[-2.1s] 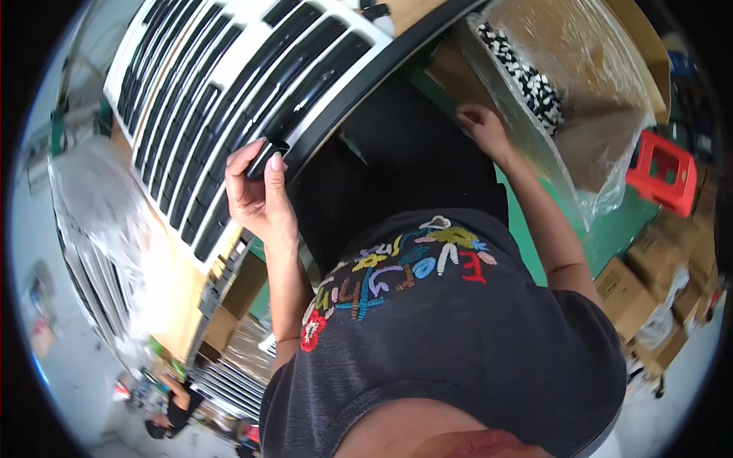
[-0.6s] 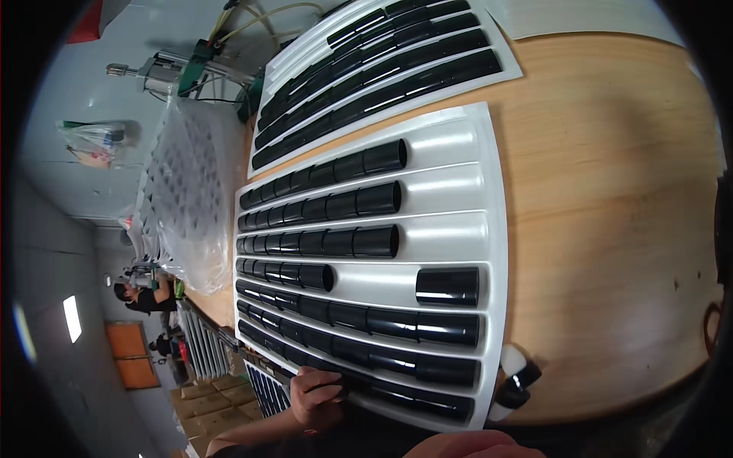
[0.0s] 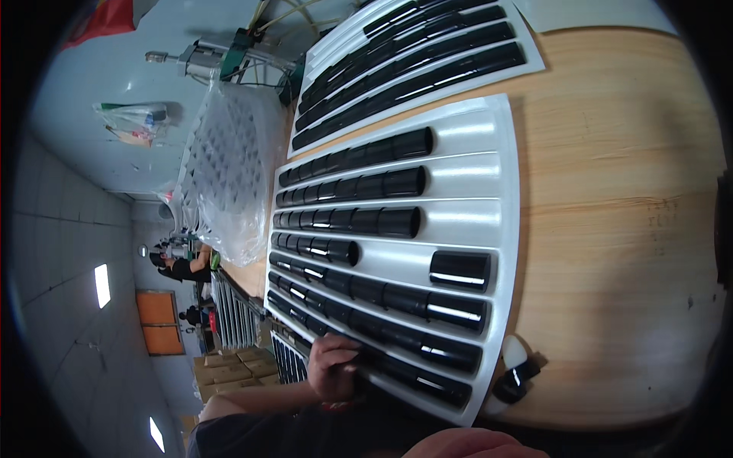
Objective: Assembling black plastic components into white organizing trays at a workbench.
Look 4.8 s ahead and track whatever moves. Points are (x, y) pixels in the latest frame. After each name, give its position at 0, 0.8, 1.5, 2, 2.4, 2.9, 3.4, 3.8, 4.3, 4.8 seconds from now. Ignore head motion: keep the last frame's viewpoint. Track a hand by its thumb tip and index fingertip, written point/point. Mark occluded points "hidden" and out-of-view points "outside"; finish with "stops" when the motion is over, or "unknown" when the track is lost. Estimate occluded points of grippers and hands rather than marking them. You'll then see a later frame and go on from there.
glossy black tube cap: (353, 357) (355, 366) (301, 416) (294, 399) (270, 417) (342, 301) (392, 263) stops
glossy black tube cap: (342, 252) (342, 252) (342, 252) (342, 252) (342, 252) (342, 252) (340, 244) (336, 332) (327, 345) (296, 372)
black and white plastic insert: hidden (507, 408) (319, 433) (309, 417) (276, 434) hidden hidden hidden hidden hidden
black and white plastic insert: (521, 360) (521, 360) (521, 360) (521, 360) (521, 360) (521, 360) (521, 360) (544, 339) (318, 376) (298, 388)
left hand: (358, 362)/(352, 352) (355, 366)/(364, 350) (306, 425)/(315, 414) (300, 408)/(305, 396) (284, 430)/(286, 417) (343, 313)/(349, 301) (355, 247)/(355, 244) (340, 335)/(355, 317) (333, 348)/(351, 335) (305, 383)/(313, 372)
right hand: (465, 163)/(469, 155) (507, 411)/(505, 421) (321, 442)/(328, 453) (273, 426)/(303, 437) (258, 369)/(271, 376) (354, 316)/(368, 300) (567, 368)/(598, 352) (558, 338)/(592, 334) (351, 391)/(364, 407) (315, 397)/(325, 411)

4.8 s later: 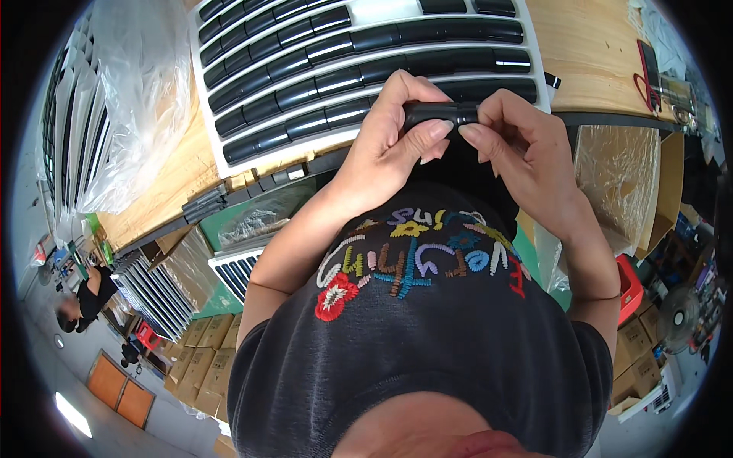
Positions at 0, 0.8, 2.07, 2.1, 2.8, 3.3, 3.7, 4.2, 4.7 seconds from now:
glossy black tube cap: (428, 117) (382, 35) (398, 4) stops
glossy black tube cap: (331, 19) hidden (416, 87) (413, 88) (398, 140) (350, 15) stops
glossy black tube cap: hidden hidden (294, 32) (294, 32) (294, 32) (304, 24) (311, 20) (321, 20) (471, 82)
black and white plastic insert: (552, 84) (552, 84) (464, 80) (461, 81) (441, 139) hidden hidden hidden hidden
left hand: (447, 123)/(443, 107) (374, 49)/(367, 28) (430, 89)/(433, 65) (431, 92)/(433, 67) (422, 149)/(415, 127) (314, 25)/(318, 5) (310, 29)/(320, 16) (331, 23)/(315, 4) (488, 91)/(486, 67)
right hand: (469, 130)/(489, 138) (410, 40)/(436, 56) (488, 86)/(501, 91) (481, 88)/(496, 92) (441, 155)/(467, 162) (375, 14)/(397, 24) (373, 4)/(403, 10) (609, 178)/(607, 184) (505, 141)/(532, 133)

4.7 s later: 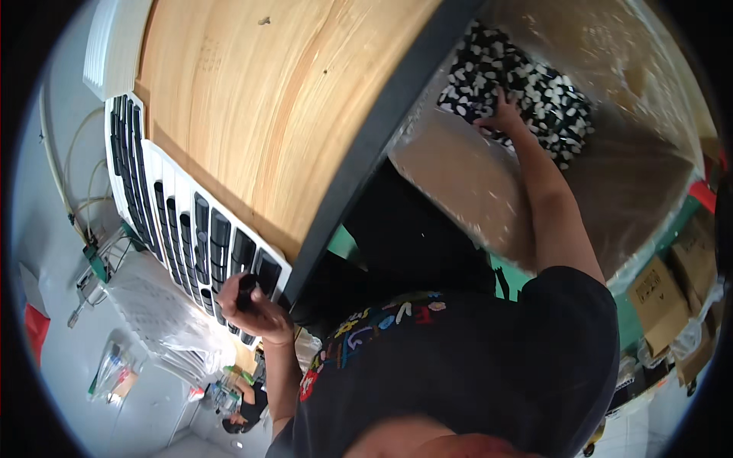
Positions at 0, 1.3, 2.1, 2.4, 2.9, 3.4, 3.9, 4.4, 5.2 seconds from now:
glossy black tube cap: (246, 291) (277, 264) (224, 305) (235, 305) (225, 322) (229, 361) (236, 372) (240, 374) (192, 203)
handful of black and white inserts: hidden (563, 103) (189, 218) (204, 230) stops
black and white plastic insert: hidden hidden (163, 277) (163, 277) (165, 278) (212, 388) (227, 391) hidden hidden
left hand: (253, 292)/(235, 283) (278, 266)/(260, 263) (225, 308)/(218, 303) (237, 306)/(228, 304) (230, 313)/(226, 297) (237, 343)/(234, 327) (256, 352)/(249, 337) (254, 359)/(252, 340) (206, 291)/(203, 290)
right hand: (476, 124)/(499, 84) (556, 111)/(562, 85) (265, 132)/(194, 101) (214, 120)/(201, 98) (182, 206)/(170, 188) (235, 341)/(226, 351) (195, 334)/(203, 317) (209, 331)/(228, 328) (198, 131)/(213, 111)

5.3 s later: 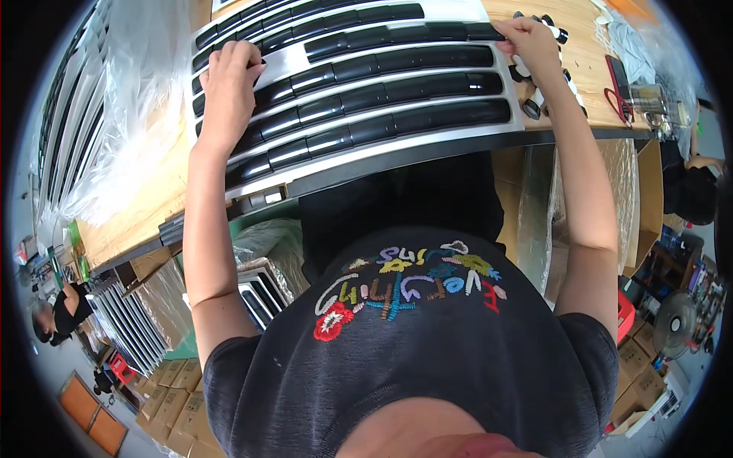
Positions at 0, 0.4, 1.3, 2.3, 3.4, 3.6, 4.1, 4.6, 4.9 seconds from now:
glossy black tube cap: (483, 32) (465, 33) hidden hidden hidden hidden hidden hidden hidden
glossy black tube cap: (252, 70) (379, 90) hidden (512, 66) (515, 70) (517, 47) (517, 35) (496, 26) (489, 24)
left hand: (257, 67)/(260, 59) (402, 97)/(396, 73) (506, 66)/(507, 55) (505, 74)/(505, 57) (496, 57)/(501, 43) (384, 27)/(385, 18) (463, 30)/(473, 28) (463, 38)/(479, 22) (450, 36)/(461, 17)
right hand: (496, 23)/(501, 30) (534, 61)/(530, 53) (549, 68)/(554, 47) (528, 68)/(529, 52) (529, 70)/(530, 56) (533, 49)/(529, 41) (529, 36)/(529, 33) (511, 28)/(511, 21) (502, 23)/(504, 17)

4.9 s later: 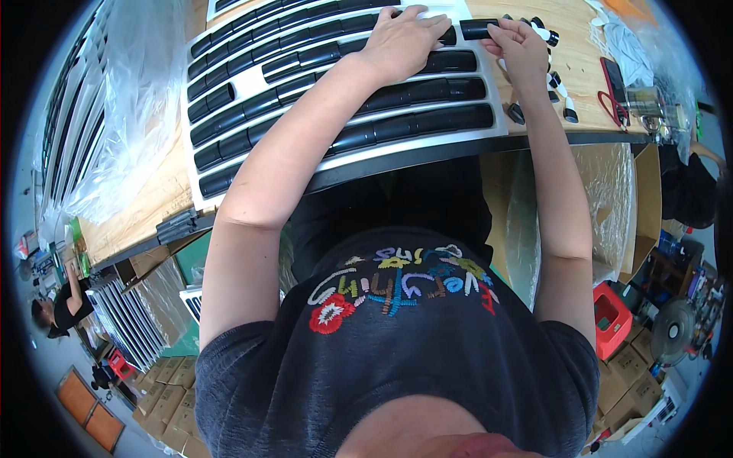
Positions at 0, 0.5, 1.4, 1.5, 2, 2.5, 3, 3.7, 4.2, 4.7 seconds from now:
glossy black tube cap: (479, 29) (462, 36) hidden hidden hidden hidden hidden hidden hidden hidden
glossy black tube cap: (221, 95) (244, 91) (312, 85) (356, 93) (451, 113) (429, 127) (429, 173) (415, 115) (446, 35) (442, 35)
glossy black tube cap: hidden hidden hidden hidden hidden hidden hidden (380, 21) (400, 14) (421, 45)
black and white plastic insert: hidden hidden (548, 120) (546, 118) (534, 106) (455, 123) (461, 175) hidden hidden hidden
left hand: (437, 42)/(449, 23) (253, 53)/(262, 42) (306, 91)/(294, 63) (355, 100)/(347, 71) (451, 115)/(456, 97) (440, 127)/(442, 108) (442, 178)/(445, 160) (422, 113)/(422, 103) (403, 13)/(410, 10) (434, 49)/(425, 27)
right hand: (492, 27)/(495, 21) (480, 34)/(481, 32) (450, 38)/(449, 27) (500, 56)/(500, 45) (544, 109)/(546, 106) (479, 127)/(473, 132) (450, 80)/(401, 118) (453, 76)/(425, 84) (459, 26)/(464, 31) (528, 111)/(533, 105)

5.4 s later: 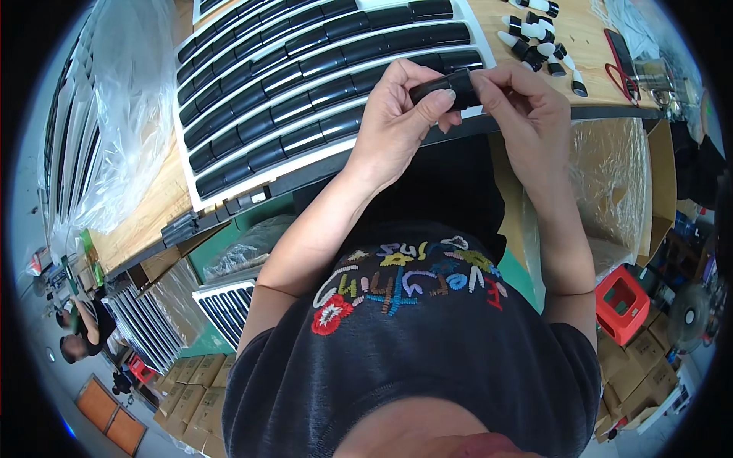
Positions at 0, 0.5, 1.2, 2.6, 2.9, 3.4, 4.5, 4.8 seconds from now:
glossy black tube cap: (432, 93) (434, 140) (398, 70) outside stops
glossy black tube cap: hidden hidden (325, 9) (401, 100) (399, 89) (405, 104) (370, 2) outside
black and white plastic insert: (463, 88) (467, 142) hidden hidden hidden hidden hidden hidden
black and white plastic insert: hidden hidden hidden (532, 68) (509, 51) (442, 99) hidden hidden
left hand: (444, 95)/(443, 82) (453, 148)/(449, 128) (421, 83)/(413, 71) (434, 99)/(430, 84) (422, 88)/(422, 73) (428, 110)/(427, 95) (384, 4)/outside outside
right hand: (482, 81)/(471, 79) (435, 61)/(400, 93) (445, 26)/(412, 38) (536, 60)/(544, 61) (529, 59)/(528, 56) (464, 104)/(466, 111) outside/(467, 5) (437, 10)/(458, 9)

